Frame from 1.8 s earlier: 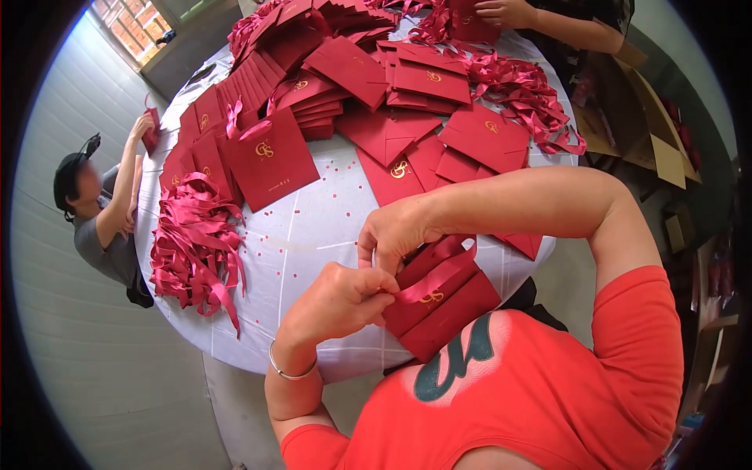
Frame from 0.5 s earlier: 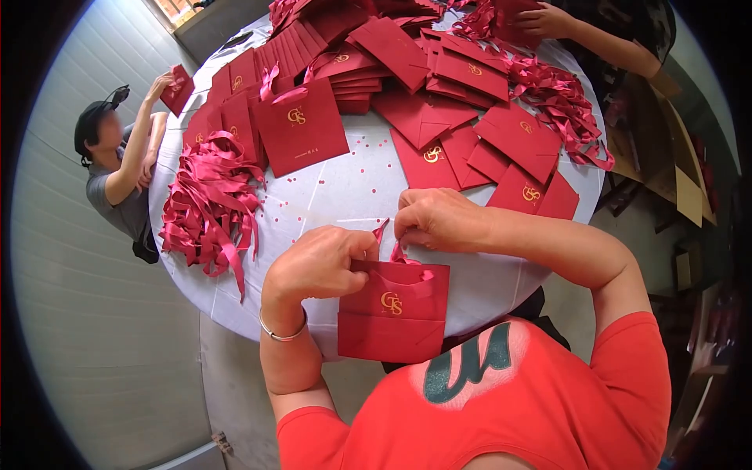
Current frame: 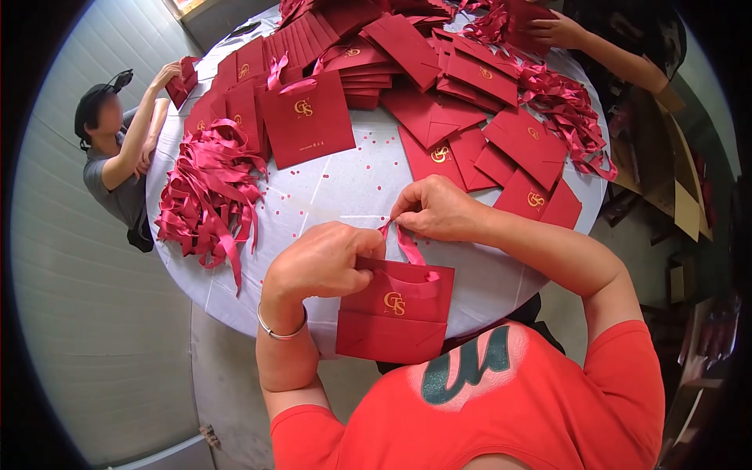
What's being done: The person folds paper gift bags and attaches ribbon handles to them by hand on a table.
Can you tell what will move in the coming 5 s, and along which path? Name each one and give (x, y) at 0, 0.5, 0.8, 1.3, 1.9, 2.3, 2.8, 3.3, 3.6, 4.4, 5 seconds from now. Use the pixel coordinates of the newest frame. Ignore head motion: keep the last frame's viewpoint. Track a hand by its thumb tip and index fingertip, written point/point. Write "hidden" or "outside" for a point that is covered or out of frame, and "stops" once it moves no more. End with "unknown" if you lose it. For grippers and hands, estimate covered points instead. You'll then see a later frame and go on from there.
red paper gift bag with gold logo: (395, 311) (395, 311) (396, 311) (397, 311) (405, 317) (410, 308) (411, 306) (412, 306) (413, 306) (408, 310) (399, 309)
pink satin ribbon handle: (404, 240) (406, 240) (407, 236) (411, 233) (417, 224) (413, 217) (412, 220) (407, 217) (409, 215) (416, 230) (410, 235)
left hand: (359, 274)/(368, 264) (363, 274)/(370, 265) (363, 275)/(370, 266) (364, 277)/(373, 266) (372, 289)/(385, 275) (384, 263)/(398, 234) (417, 329)/(421, 300) (418, 329)/(419, 302) (418, 333)/(419, 305) (433, 355)/(407, 307) (425, 311)/(403, 283)
right hand: (403, 220)/(398, 218) (400, 224)/(396, 216) (401, 218)/(402, 215) (402, 204)/(403, 200) (416, 185)/(415, 177) (415, 180)/(414, 174) (421, 173)/(420, 169) (415, 170)/(413, 164) (419, 168)/(417, 162) (437, 145)/(436, 146) (428, 276)/(429, 265)

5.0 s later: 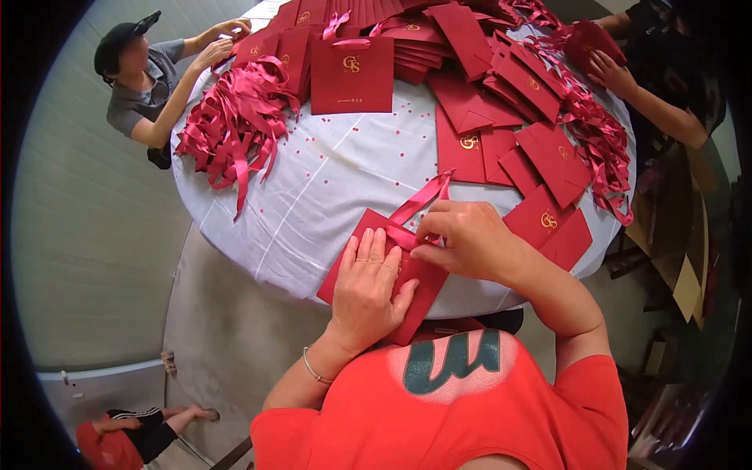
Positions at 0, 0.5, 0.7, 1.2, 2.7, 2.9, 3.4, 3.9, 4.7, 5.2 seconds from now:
red paper gift bag with gold logo: (385, 276) (385, 275) (385, 274) (387, 275) (397, 243) stops
pink satin ribbon handle: (417, 209) (423, 203) (424, 201) (423, 209) (412, 167) stops
pink satin ribbon strip: hidden hidden hidden hidden hidden hidden hidden hidden (575, 77) (569, 42)
left hand: (410, 283)/(397, 248) (410, 283)/(400, 251) (411, 282)/(400, 250) (408, 283)/(400, 252) (354, 264)/(334, 252) (401, 244)/(379, 221) outside outside/(156, 466) unknown
right hand: (424, 247)/(428, 237) (415, 248)/(429, 244) (416, 245)/(428, 241) (444, 190)/(455, 195) (471, 146)/(474, 159) (482, 130)/(479, 137) (475, 129)/(478, 127) (437, 80)/(436, 78) (572, 83)/(571, 69) (582, 38)/(579, 45)

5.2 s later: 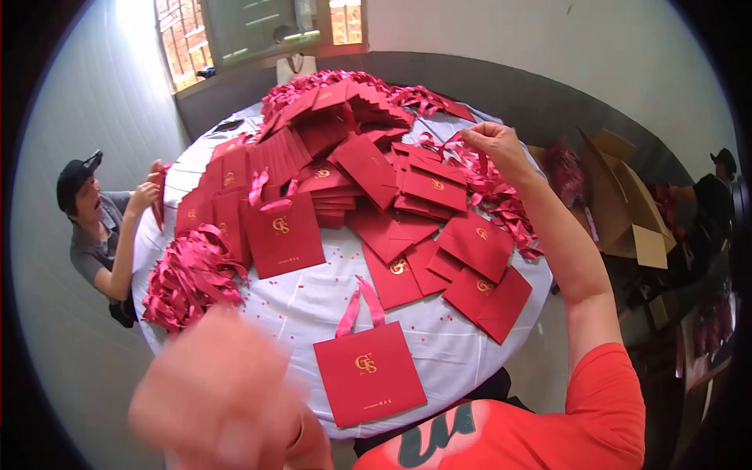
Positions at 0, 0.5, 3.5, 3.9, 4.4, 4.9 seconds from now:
pink satin ribbon strip: (454, 141) hidden hidden hidden (433, 396) (455, 348)
left hand: (244, 445)/(266, 449) (333, 196)/(342, 197) unknown
right hand: (463, 132)/(463, 138) (403, 224)/(399, 216) unknown

